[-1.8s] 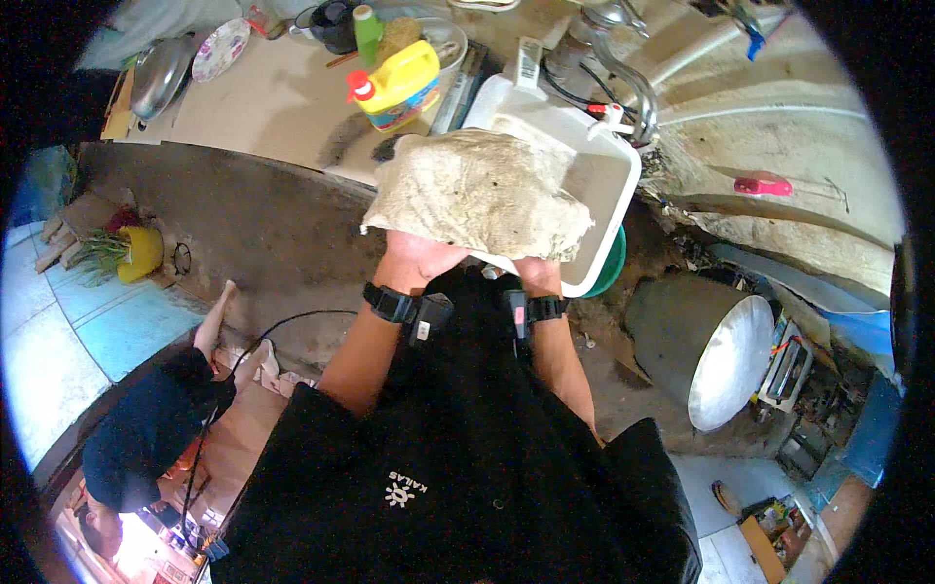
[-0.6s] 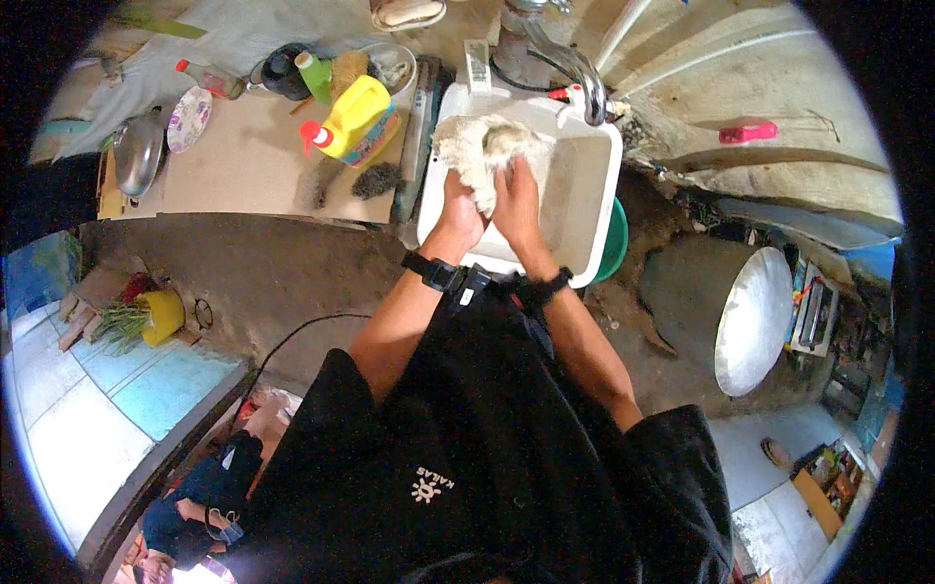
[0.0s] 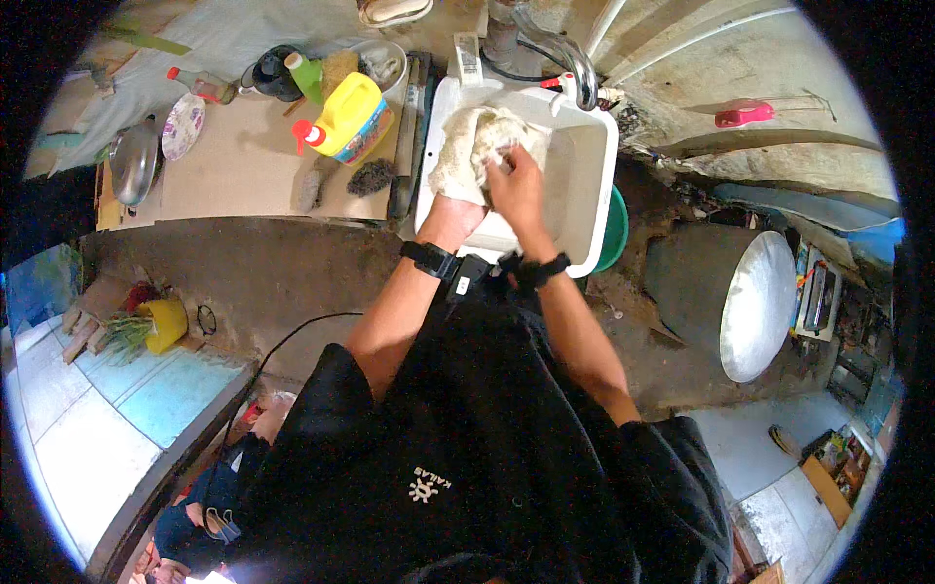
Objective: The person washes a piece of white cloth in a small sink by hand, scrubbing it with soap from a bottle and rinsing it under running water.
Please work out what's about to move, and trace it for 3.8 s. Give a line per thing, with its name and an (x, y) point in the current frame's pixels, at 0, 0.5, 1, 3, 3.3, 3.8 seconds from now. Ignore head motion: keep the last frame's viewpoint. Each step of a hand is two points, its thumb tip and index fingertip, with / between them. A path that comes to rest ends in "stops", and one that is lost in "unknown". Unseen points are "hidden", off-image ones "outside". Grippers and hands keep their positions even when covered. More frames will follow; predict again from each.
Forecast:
white cloth: (478, 146) (472, 150) (464, 156) (478, 152) (481, 162) (514, 164)
left hand: (468, 147)/(497, 139) (471, 156)/(497, 146) (465, 165)/(481, 155) (464, 164)/(478, 154) (470, 168)/(487, 168) (492, 165)/(506, 160)
right hand: (491, 170)/(507, 166) (499, 170)/(511, 152) (488, 174)/(506, 162) (479, 184)/(491, 161) (487, 175)/(493, 157) (512, 182)/(523, 169)

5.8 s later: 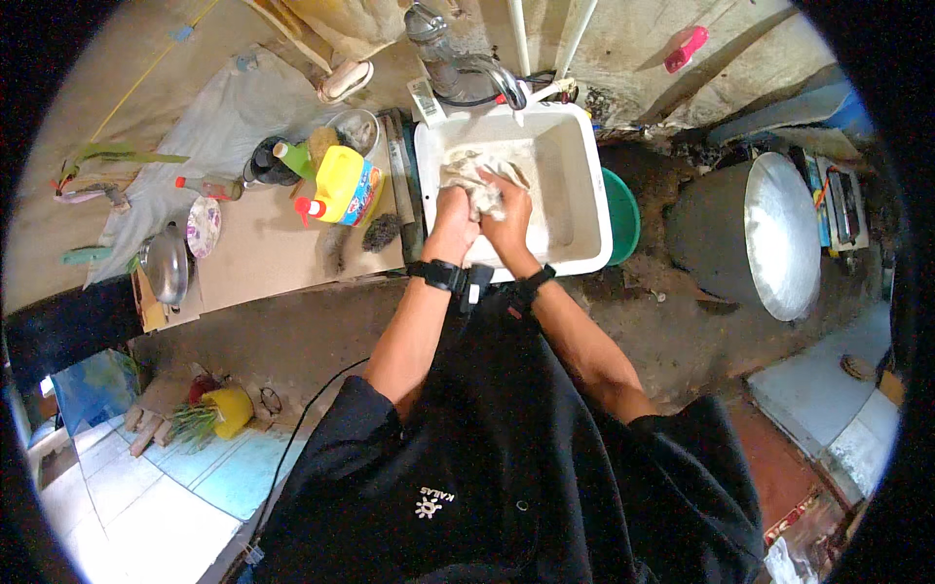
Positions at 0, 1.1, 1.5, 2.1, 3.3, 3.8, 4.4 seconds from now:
white cloth: (481, 182) (484, 199) (482, 205) (467, 215) (338, 263) (321, 271) (395, 246)
left hand: (467, 189)/(479, 183) (467, 242)/(446, 215) (420, 232)/(442, 213) (411, 254)/(433, 226) (317, 273)/(336, 240) (303, 276)/(317, 246) (342, 279)/(375, 246)
right hand: (481, 202)/(487, 180) (578, 188)/(554, 171) (551, 194)/(525, 182) (538, 186)/(508, 178) (309, 202)/(331, 188) (291, 191)/(305, 190) (487, 189)/(447, 191)

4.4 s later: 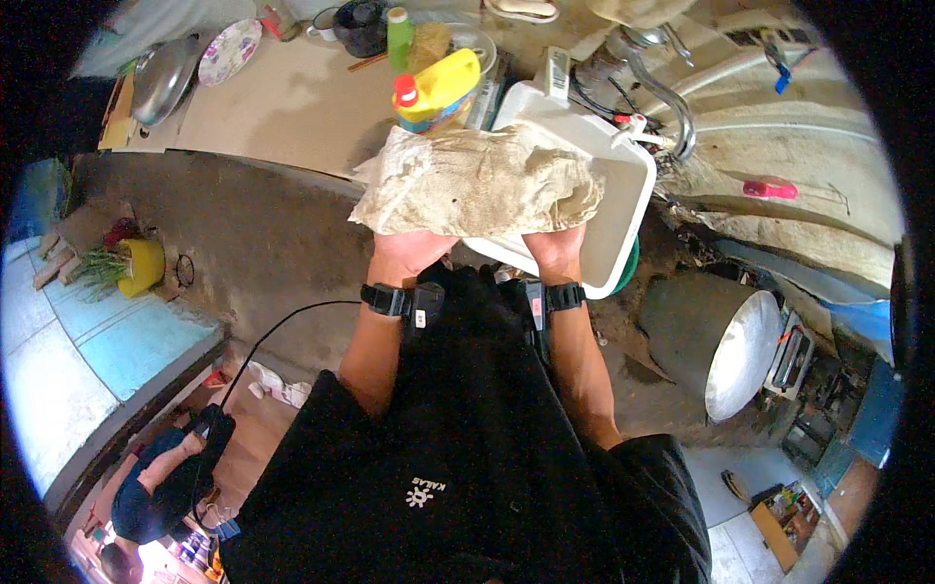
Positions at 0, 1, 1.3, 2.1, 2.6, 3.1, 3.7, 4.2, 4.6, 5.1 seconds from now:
white cloth: (476, 181) (487, 153) (499, 149) (526, 161) (536, 159) (543, 165) (559, 164) (570, 161) (576, 160) (582, 159)
left hand: (404, 181)/(456, 169) (465, 153)/(486, 136) (482, 157)/(505, 148) (528, 198)/(549, 180) (520, 185)/(530, 177) (525, 179)/(531, 173) (546, 177)/(554, 168) (564, 176)/(572, 166) (573, 174)/(583, 169) (578, 165)/(590, 162)
right hand: (588, 187)/(552, 165) (533, 171)/(539, 172) (528, 176)/(534, 178) (552, 196)/(555, 181) (562, 201)/(568, 189) (559, 212)/(563, 202) (573, 211)/(578, 209) (588, 209)/(590, 203) (602, 203)/(603, 184) (608, 199)/(606, 187)

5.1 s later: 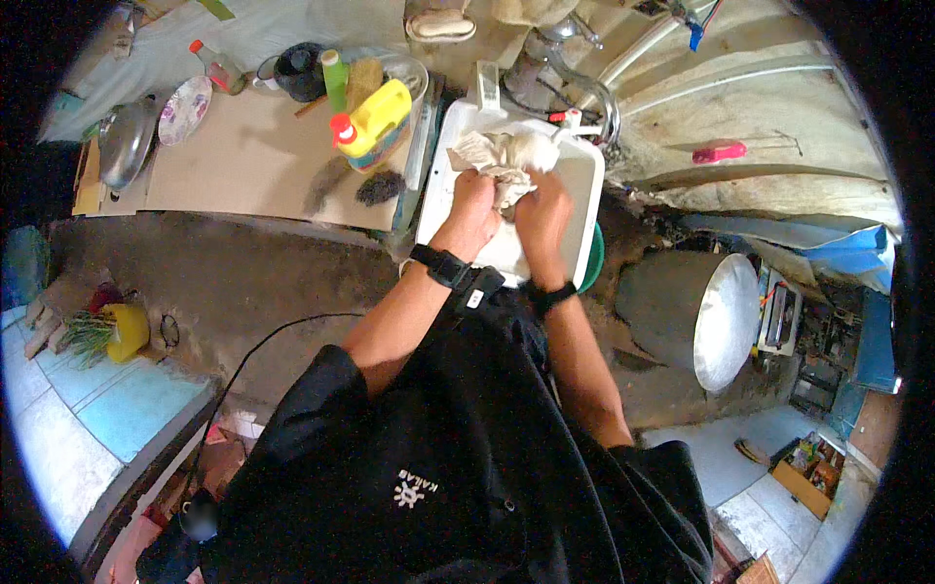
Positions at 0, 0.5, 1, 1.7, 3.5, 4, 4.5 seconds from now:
white cloth: (503, 161) (498, 160) (496, 166) (508, 179) (490, 176) (486, 193) (499, 191)
left hand: (501, 167)/(513, 161) (493, 181)/(504, 176) (493, 177)/(502, 173) (493, 180)/(502, 173) (470, 179)/(481, 175) (429, 195)/(463, 185) (469, 226)/(477, 213)
right hand: (537, 193)/(532, 182) (528, 195)/(521, 184) (524, 198)/(525, 192) (522, 208)/(520, 188) (539, 194)/(536, 184) (581, 215)/(557, 185) (584, 194)/(557, 172)

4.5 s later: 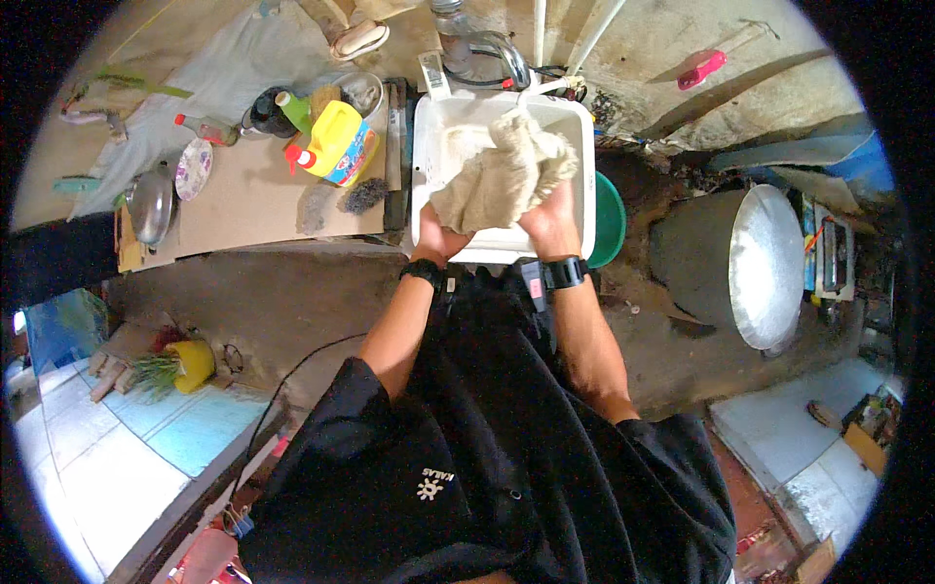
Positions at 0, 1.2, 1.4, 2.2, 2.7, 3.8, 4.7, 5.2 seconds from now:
white cloth: (505, 175) (466, 139) (475, 135) (460, 192) (464, 199) (492, 174) (505, 174) (543, 166)
chrome faucet handle: (489, 8) (489, 8) (489, 8) outside outside hidden hidden hidden
left hand: (489, 214)/(497, 200) (483, 143)/(501, 146) (497, 157)/(514, 166) (453, 188)/(470, 181) (452, 193)/(471, 183) (457, 178)/(484, 159) (457, 195)/(479, 179) (496, 175)/(514, 165)
right hand: (581, 161)/(548, 146) (504, 151)/(512, 165) (517, 148)/(517, 163) (534, 8)/(540, 1) (552, 11)/(553, 8) (522, 199)/(507, 193) (560, 154)/(538, 144) (604, 144)/(575, 133)

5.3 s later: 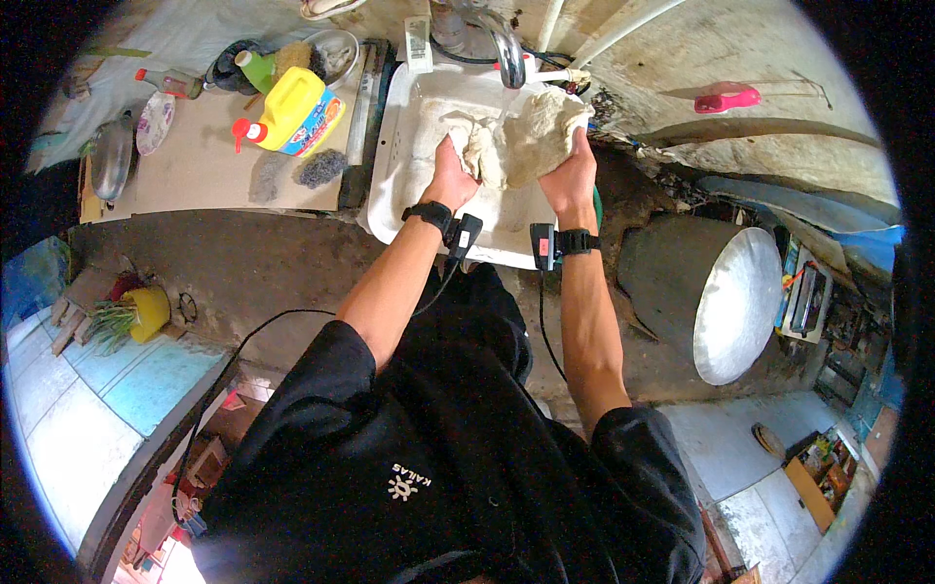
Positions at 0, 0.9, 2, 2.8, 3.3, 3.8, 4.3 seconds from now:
white cloth: (519, 140) (464, 166) (466, 148) (446, 163) (469, 159) (460, 143) (450, 146)
left hand: (466, 137)/(488, 132) (466, 170)/(477, 182) (471, 153)/(480, 153) (453, 147)/(462, 159) (480, 157)/(483, 171) (463, 141)/(461, 145) (464, 150)/(467, 145)
right hand: (589, 132)/(558, 116) (484, 173)/(485, 173) (491, 151)/(492, 152) (466, 166)/(467, 162) (497, 156)/(493, 163) (476, 155)/(474, 157) (474, 156)/(480, 154)

